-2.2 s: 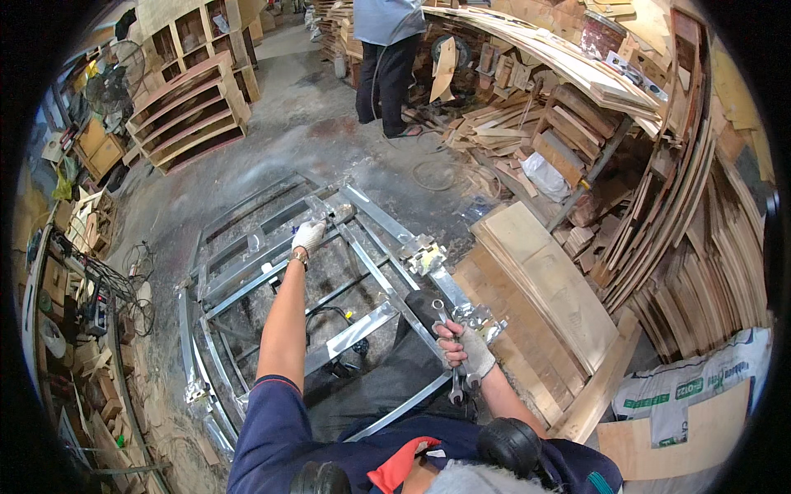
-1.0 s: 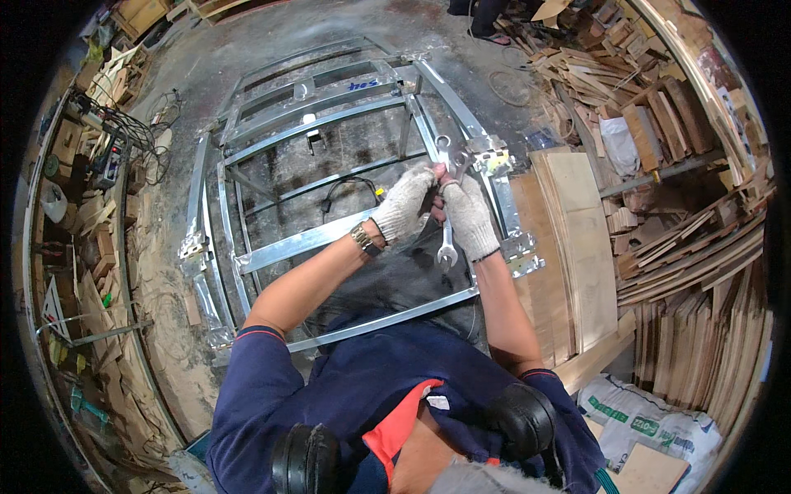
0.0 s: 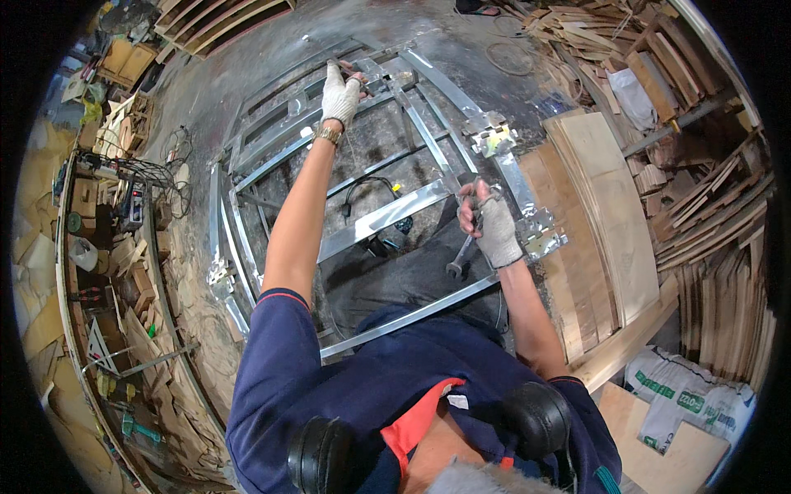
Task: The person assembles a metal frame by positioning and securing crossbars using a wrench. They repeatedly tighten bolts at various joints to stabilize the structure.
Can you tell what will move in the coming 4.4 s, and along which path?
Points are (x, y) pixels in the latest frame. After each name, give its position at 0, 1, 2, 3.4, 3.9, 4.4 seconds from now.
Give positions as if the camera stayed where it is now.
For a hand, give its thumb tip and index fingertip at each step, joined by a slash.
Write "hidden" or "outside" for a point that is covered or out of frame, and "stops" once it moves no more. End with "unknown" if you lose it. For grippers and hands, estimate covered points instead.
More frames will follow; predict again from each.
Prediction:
silver combination wrench: (351, 74) (365, 66) (339, 65) (346, 57) (356, 78) (384, 77)
darker combination wrench: (470, 235) (478, 226) (476, 231) (476, 225) (477, 204) (404, 63)
left hand: (356, 73)/(350, 66) (370, 72)/(368, 66) (350, 61)/(350, 63) (350, 48)/(352, 60) (362, 75)/(365, 81) (386, 80)/(383, 81)
right hand: (485, 177)/(464, 191) (484, 188)/(464, 202) (487, 189)/(465, 204) (483, 191)/(465, 208) (478, 170)/(462, 192) (391, 45)/(401, 63)

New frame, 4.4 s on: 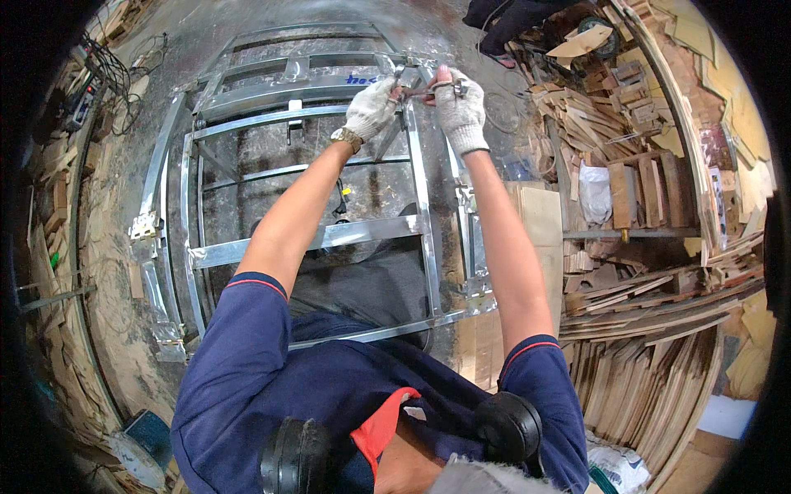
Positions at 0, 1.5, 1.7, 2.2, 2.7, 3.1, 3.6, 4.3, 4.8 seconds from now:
silver combination wrench: (398, 84) (394, 55) (396, 51) (403, 44) (395, 67) (402, 59) (400, 48) (397, 76) hidden
darker combination wrench: (435, 88) (420, 78) (419, 77) (416, 78) (419, 78) (416, 77) (416, 67) (410, 63) hidden
left hand: (400, 89)/(394, 87) (404, 61)/(390, 59) (408, 57)/(395, 53) (411, 51)/(407, 58) (402, 76)/(395, 71) (411, 62)/(402, 56) (397, 70)/(402, 60) (407, 80)/(405, 86) (416, 88)/(414, 108)
right hand: (436, 65)/(430, 85) (416, 67)/(410, 81) (414, 64)/(407, 78) (413, 62)/(406, 74) (413, 66)/(404, 78) (410, 64)/(405, 75) (411, 57)/(414, 65) (407, 66)/(406, 49) (414, 35)/(410, 30)

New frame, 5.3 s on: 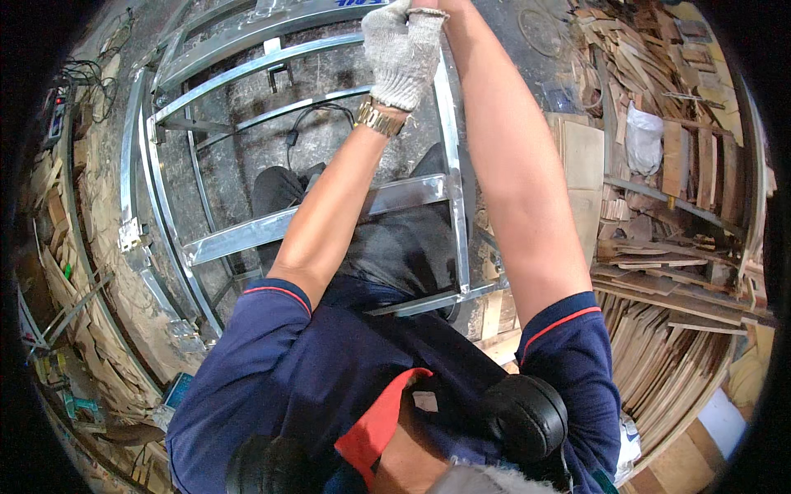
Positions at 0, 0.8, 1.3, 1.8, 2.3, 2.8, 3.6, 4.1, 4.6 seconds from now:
silver combination wrench: hidden (356, 20) (580, 239) (434, 266) hidden hidden hidden hidden hidden
darker combination wrench: hidden hidden (489, 295) (426, 341) (419, 320) hidden hidden hidden hidden
black linear actuator with cable: (326, 189) (326, 189) (326, 189) (326, 189) (326, 189) (326, 189) (326, 189) (324, 193) (297, 103)
left hand: outside/(434, 27) outside (281, 278)/(276, 254) (273, 289)/(268, 303) (258, 204)/(244, 191) (273, 198)/(260, 209) (300, 164)/(281, 179) (327, 162)/(327, 174) (304, 104)/(308, 109)
right hand: outside outside (591, 229)/(560, 260) (438, 261)/(429, 282) (442, 351)/(440, 345) (454, 246)/(448, 245) (460, 305)/(461, 292) (429, 258)/(433, 260) (430, 246)/(435, 254)

